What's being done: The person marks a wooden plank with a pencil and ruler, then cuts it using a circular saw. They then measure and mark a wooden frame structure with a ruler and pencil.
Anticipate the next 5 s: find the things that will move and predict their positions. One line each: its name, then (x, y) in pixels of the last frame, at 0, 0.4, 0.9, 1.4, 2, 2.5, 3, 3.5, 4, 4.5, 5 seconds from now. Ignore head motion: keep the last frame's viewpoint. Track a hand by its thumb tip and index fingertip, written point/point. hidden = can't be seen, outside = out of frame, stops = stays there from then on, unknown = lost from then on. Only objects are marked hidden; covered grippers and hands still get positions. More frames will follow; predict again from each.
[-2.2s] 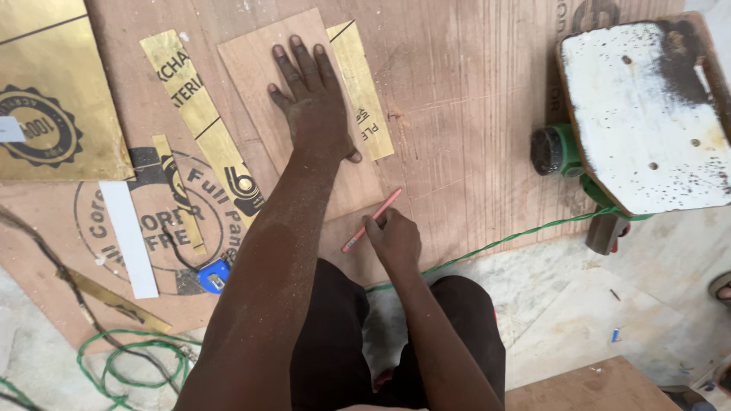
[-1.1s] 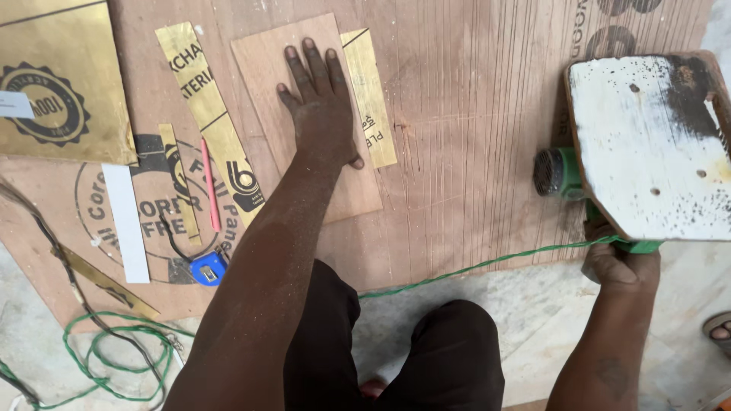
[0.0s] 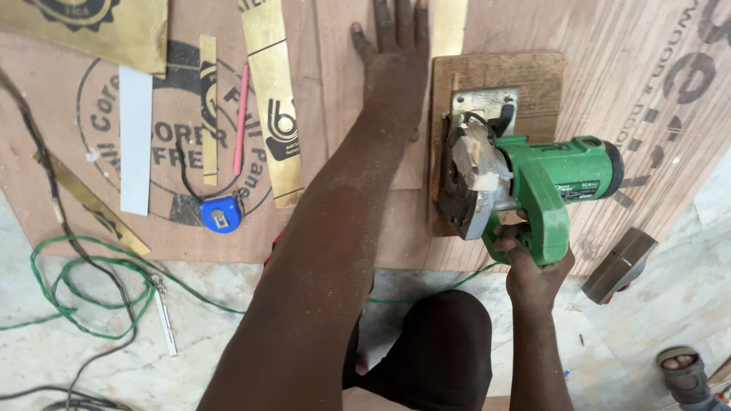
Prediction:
green circular saw with wooden base: (516, 162) (500, 162) (501, 152) (501, 152) (618, 165) (620, 186) (581, 196) stops
rectangular plywood plank: (356, 74) (356, 74) (356, 74) (356, 74) (356, 74) (356, 74) (356, 74) (358, 88) (350, 90) (354, 90) (358, 90)
left hand: (411, 129)/(413, 5) (406, 102)/(417, 11) (405, 103)/(419, 9) (405, 96)/(421, 6) (415, 134)/(426, 6) (426, 135)/outside (425, 133)/(428, 8) (358, 141)/(323, 101) (346, 150)/(337, 135) (341, 150)/(334, 138) (339, 149)/(335, 137)
right hand: (511, 241)/(525, 212) (491, 245)/(504, 218) (494, 231)/(504, 211) (494, 227)/(505, 206) (658, 240)/(638, 201) (621, 224)/(610, 207) (452, 230)/(458, 220) (434, 153)/(446, 146) (430, 152)/(443, 146) stops

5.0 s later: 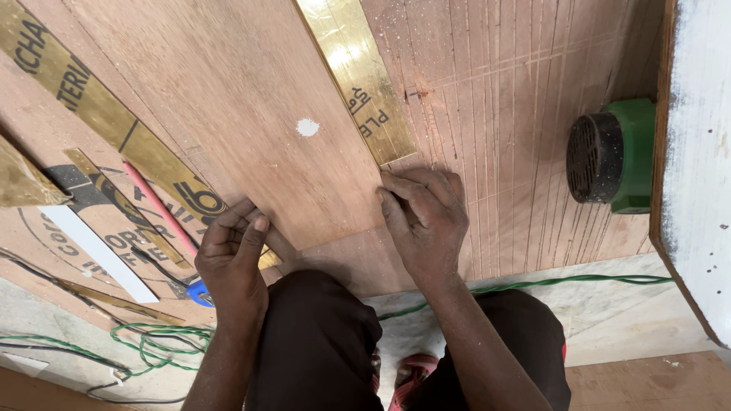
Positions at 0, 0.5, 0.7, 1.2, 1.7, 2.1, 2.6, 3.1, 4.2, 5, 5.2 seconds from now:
pink pen: (162, 209) (162, 209) (162, 209) (162, 209) (154, 215) (323, 243) (471, 179) stops
rectangular plywood plank: (263, 126) (264, 125) (265, 124) (165, 114) (158, 100) (177, 198) stops
left hand: (262, 221)/(254, 204) (262, 222)/(254, 202) (262, 222)/(253, 202) (132, 229)/(121, 208) (172, 249)/(157, 251) (311, 322)/(300, 298) (344, 152)/(328, 92) (349, 147)/(328, 113) (349, 151)/(330, 122) stops
right hand: (379, 192)/(386, 180) (379, 191)/(387, 178) (380, 191)/(386, 179) (293, 201)/(269, 165) (286, 217)/(282, 202) (311, 253)/(290, 243) (407, 168)/(422, 153) (376, 160)/(399, 158) (381, 158)/(404, 160) stops

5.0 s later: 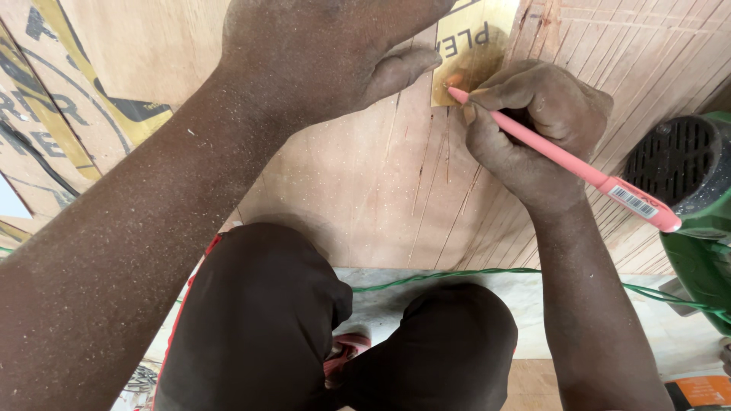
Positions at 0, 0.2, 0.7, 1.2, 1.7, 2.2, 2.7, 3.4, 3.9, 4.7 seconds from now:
pink pen: (563, 158) (562, 155) (562, 154) (562, 159) (557, 159) (713, 16) outside outside outside outside
left hand: (426, 67)/(420, 14) (429, 66)/(419, 13) (423, 64)/(416, 5) (428, 63)/outside (417, 65)/outside (440, 67)/outside (445, 56)/outside stops
right hand: (461, 93)/(490, 103) (463, 93)/(490, 106) (462, 92)/(492, 104) (459, 86)/(489, 104) (461, 91)/(490, 104) outside outside outside outside outside

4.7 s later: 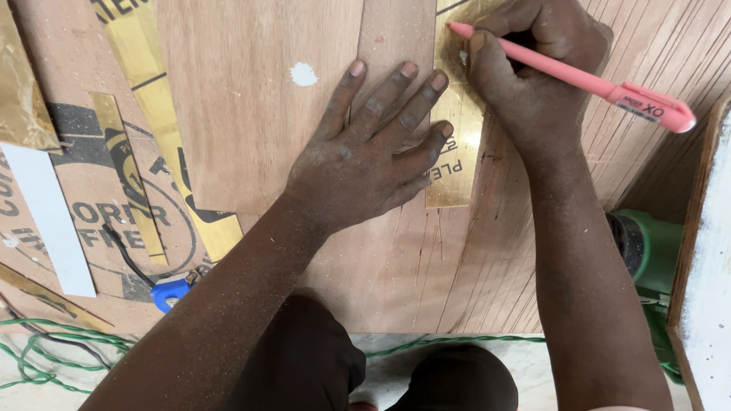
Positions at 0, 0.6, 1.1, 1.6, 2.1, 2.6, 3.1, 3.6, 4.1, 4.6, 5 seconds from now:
pink pen: (570, 74) (568, 77) (603, 111) (525, 249) (424, 299) (373, 276) (420, 291) (428, 271) (434, 265) stops
rectangular plywood plank: (260, 80) (260, 80) (260, 80) (260, 80) (260, 80) (274, 64) (332, 109) (328, 102) (339, 105) stops
left hand: (432, 182)/(435, 128) (431, 182)/(435, 129) (430, 183)/(436, 129) (412, 180)/(426, 137) (418, 171)/(435, 125) (343, 131)/(197, 56) (280, 138)/(282, 134) (309, 144)/(276, 120) (357, 11)/outside (350, 9)/outside (340, 10)/outside
right hand: (492, 30)/(483, 41) (492, 32)/(481, 45) (520, 63)/(522, 66) (455, 198)/(470, 206) (413, 261)/(422, 254) (356, 258)/(384, 231) (390, 279)/(435, 236) (422, 257)/(434, 228) (405, 250)/(445, 225) (415, 247)/(445, 226) (418, 246)/(444, 225)

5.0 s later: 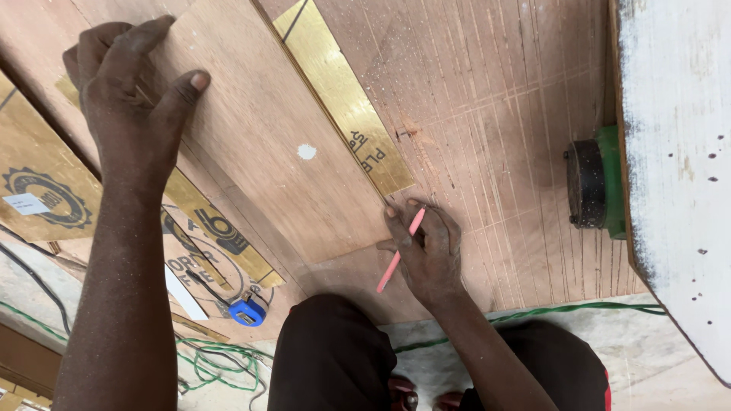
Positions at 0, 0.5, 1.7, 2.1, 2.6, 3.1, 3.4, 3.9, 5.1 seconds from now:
left hand: (206, 88)/(173, 39) (192, 96)/(172, 56) (206, 86)/(170, 36) (206, 85)/(170, 37) (205, 86)/(170, 40) (203, 86)/(170, 41) (204, 88)/(171, 41) (201, 90)/(173, 43) (189, 95)/(180, 57)

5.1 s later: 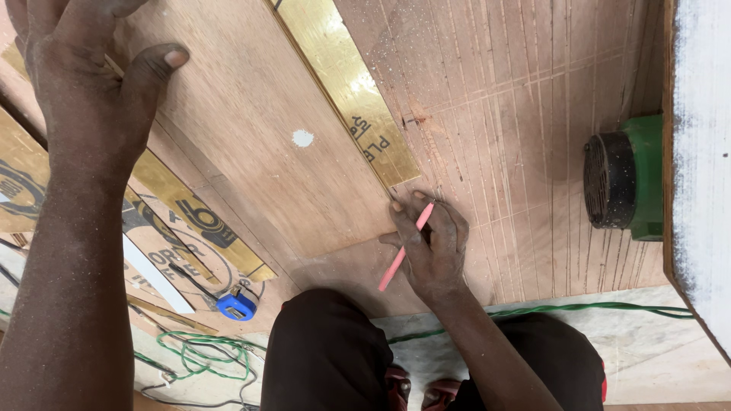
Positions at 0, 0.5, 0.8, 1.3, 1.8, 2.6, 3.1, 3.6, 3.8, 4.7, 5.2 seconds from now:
pink pen: (407, 247) (406, 247) (407, 248) (407, 246) (405, 245) (405, 236) (245, 222) (233, 225) stops
green circular saw with wooden base: (685, 177) (685, 177) (685, 177) (685, 177) (685, 177) (685, 177) (685, 177) (685, 177) outside (493, 282) (451, 282)
left hand: (163, 71)/(150, 24) (160, 71)/(148, 27) (163, 72)/(149, 28) (166, 67)/(146, 23) (255, 126)/(194, 12) (357, 182)/(217, 23) (344, 188)/(195, 28) (337, 197)/(192, 33) (338, 195)/(202, 35) (333, 157)/(226, 26) (325, 117)/(228, 23)
right hand: (383, 227)/(392, 204) (389, 224)/(393, 206) (384, 227)/(392, 204) (383, 229)/(393, 206) (384, 229)/(393, 206) (386, 230)/(392, 210) (225, 281)/(220, 241) outside/(719, 319) outside (534, 380)/(575, 362) (491, 379)/(519, 342)

